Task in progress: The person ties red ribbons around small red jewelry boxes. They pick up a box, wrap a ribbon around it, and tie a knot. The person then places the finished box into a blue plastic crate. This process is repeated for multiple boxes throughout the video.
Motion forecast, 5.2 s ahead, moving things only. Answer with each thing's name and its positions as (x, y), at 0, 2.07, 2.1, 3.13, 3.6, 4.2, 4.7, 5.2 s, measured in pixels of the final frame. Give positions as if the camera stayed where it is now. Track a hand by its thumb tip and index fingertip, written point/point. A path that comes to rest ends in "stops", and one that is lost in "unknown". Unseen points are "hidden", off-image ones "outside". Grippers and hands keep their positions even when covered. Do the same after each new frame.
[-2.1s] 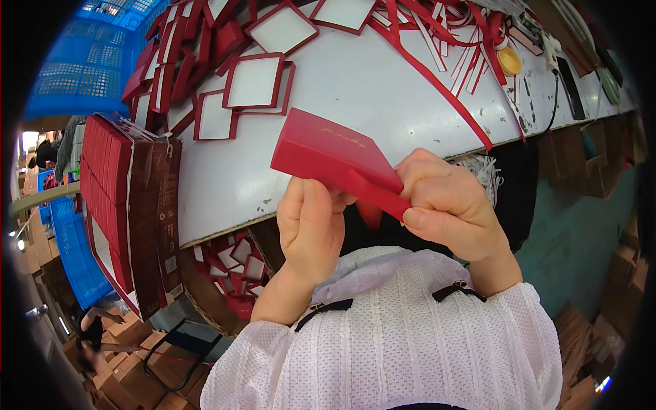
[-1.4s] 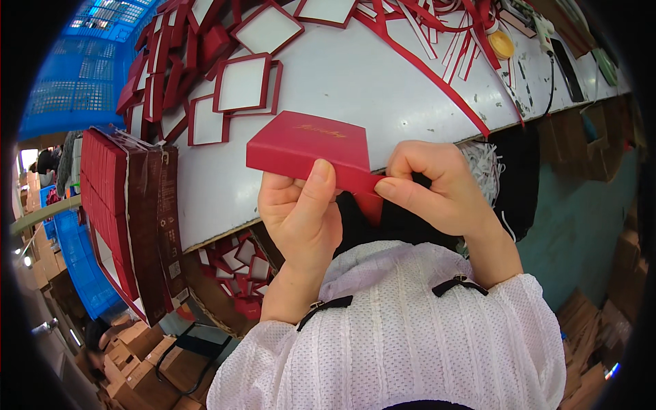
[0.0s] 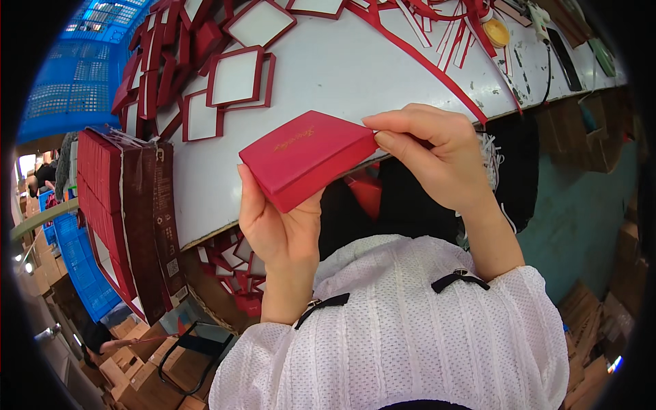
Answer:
red jewelry box lid: (305, 159) (342, 165) (341, 168) (187, 238) (130, 266) hidden hidden hidden
red ribbon strip: (328, 175) (379, 164) (377, 169) (193, 245) hidden hidden hidden hidden
red ribbon strip: (428, 65) (428, 65) (428, 65) (428, 65) (428, 65) (406, 50) (376, 84) (410, 141)
white backing paper strip: hidden hidden hidden hidden hidden hidden (363, 56) (381, 106)
left hand: (238, 167)/(262, 146) (298, 151)/(342, 127) (297, 151)/(342, 127) (164, 276)/(173, 266) (112, 268)/(115, 259) (275, 167)/(272, 153) (384, 79)/(381, 85) (376, 155)/(384, 155)
right hand: (386, 137)/(373, 121) (389, 169)/(396, 130) (389, 169)/(396, 125) (339, 173)/(324, 157) (356, 163)/(353, 166) (416, 54)/(419, 51) (390, 109)/(396, 107) (403, 111)/(396, 107)

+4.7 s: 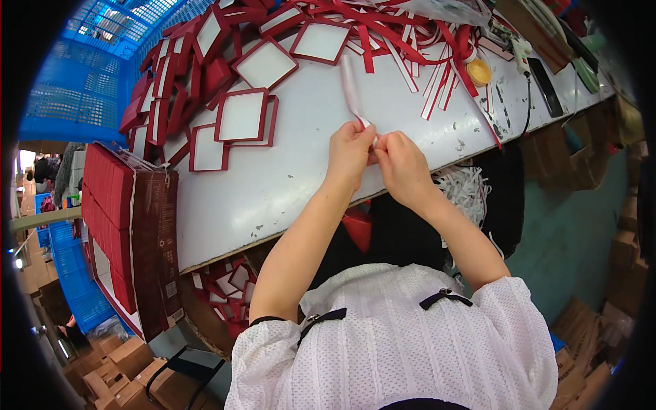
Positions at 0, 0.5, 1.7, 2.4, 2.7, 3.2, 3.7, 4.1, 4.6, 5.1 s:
red jewelry box lid: (242, 115) (242, 115) (242, 115) (242, 115) (242, 115) (254, 105) (310, 171) (316, 182) (321, 184) (301, 179)
red ribbon strip: (367, 128) (394, 182) (381, 193) (258, 262) (377, 218) (433, 182) (395, 141) (356, 207) (362, 214) (354, 202)
white backing paper strip: (356, 102) (370, 153) (384, 187) (477, 185) hidden hidden hidden hidden hidden hidden
left hand: (374, 124)/(371, 128) (365, 194)/(372, 195) (370, 189)/(378, 190) (193, 262)/(201, 257) (358, 232)/(373, 216) (215, 128)/(231, 115) (370, 247)/(344, 185) (284, 190)/(303, 169) (328, 200)/(322, 178) (257, 198)/(268, 176)
right hand: (379, 152)/(384, 150) (388, 156)/(383, 153) (399, 182)/(400, 177) (476, 186)/(483, 175) (383, 221)/(384, 202) (433, 164)/(419, 184) (369, 145)/(383, 147) (371, 212)/(387, 219) (378, 221)/(394, 226) (407, 189)/(395, 174)

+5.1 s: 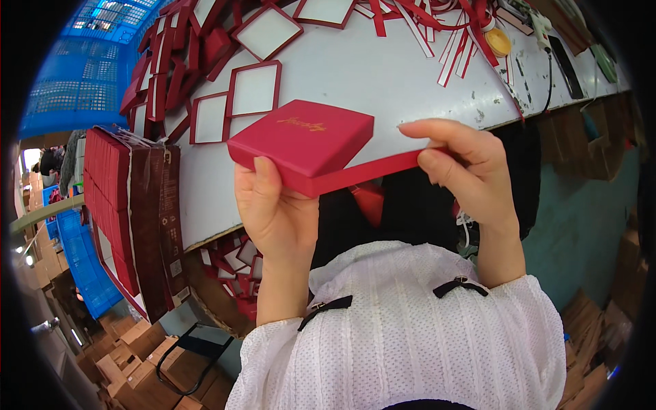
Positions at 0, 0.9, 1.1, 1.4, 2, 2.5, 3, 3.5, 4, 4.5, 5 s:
red jewelry box lid: (301, 143) (318, 144) (315, 143) (309, 142) (323, 137) (334, 152) (321, 154) (335, 162) (332, 183) (344, 169) (242, 217)
red ribbon strip: (364, 171) (360, 175) (357, 170) (346, 164) (340, 167) (349, 175) (346, 188) (371, 169) (364, 185) (336, 172) (240, 230)
left hand: (251, 167)/(263, 142) (294, 153)/(323, 135) (286, 156)/(319, 138) (230, 156)/(264, 134) (272, 145)/(304, 117) (260, 157)/(288, 146) (279, 158)/(295, 147) (300, 154)/(335, 137) (301, 162)/(336, 144) (356, 168)/(328, 135) (204, 229)/(218, 225)
right hand: (425, 157)/(411, 141) (395, 184)/(391, 156) (389, 173)/(385, 145) (420, 142)/(411, 125) (402, 158)/(397, 142) (411, 143)/(410, 125) (433, 139)/(436, 110) (387, 162)/(390, 141) (375, 178)/(386, 133) (352, 170)/(361, 179) (442, 38)/(445, 27)

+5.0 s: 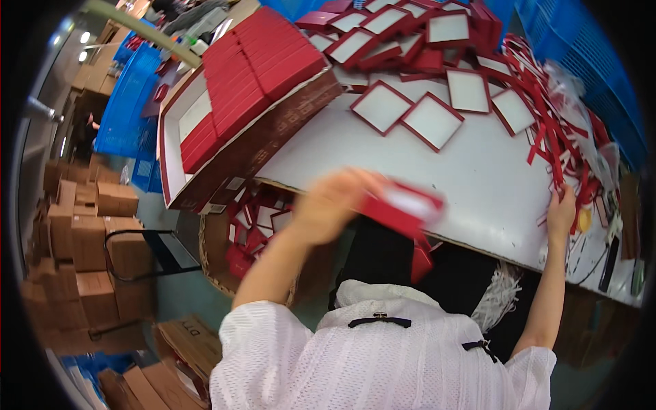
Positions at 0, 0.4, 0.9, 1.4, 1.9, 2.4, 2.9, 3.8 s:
red jewelry box lid: (398, 207) (194, 121) hidden hidden hidden hidden hidden hidden
red jewelry box lid: (433, 121) (433, 121) (433, 121) (433, 121) (433, 121) (433, 121) (435, 120) (470, 242)
red ribbon strip: (393, 216) (194, 118) hidden hidden hidden hidden hidden hidden
red ribbon strip: (560, 182) (524, 177) (523, 193) (489, 229) (486, 239) (406, 228) (497, 295) (527, 252)
white backing paper strip: hidden hidden hidden (487, 222) (514, 257) (520, 296) hidden hidden
left hand: (364, 189)/(371, 196) (174, 122)/(188, 119) (198, 105)/(199, 100) (484, 231)/(483, 240) (435, 210)/(442, 216) (352, 187)/(366, 187) (461, 163)/(458, 146) (465, 231)/(486, 224)
right hand: (556, 190)/(563, 185) (524, 185)/(520, 171) (508, 200)/(504, 189) (499, 237)/(506, 229) (534, 272)/(532, 266) (525, 293)/(530, 289) (551, 275)/(536, 267) (530, 231)/(525, 229)

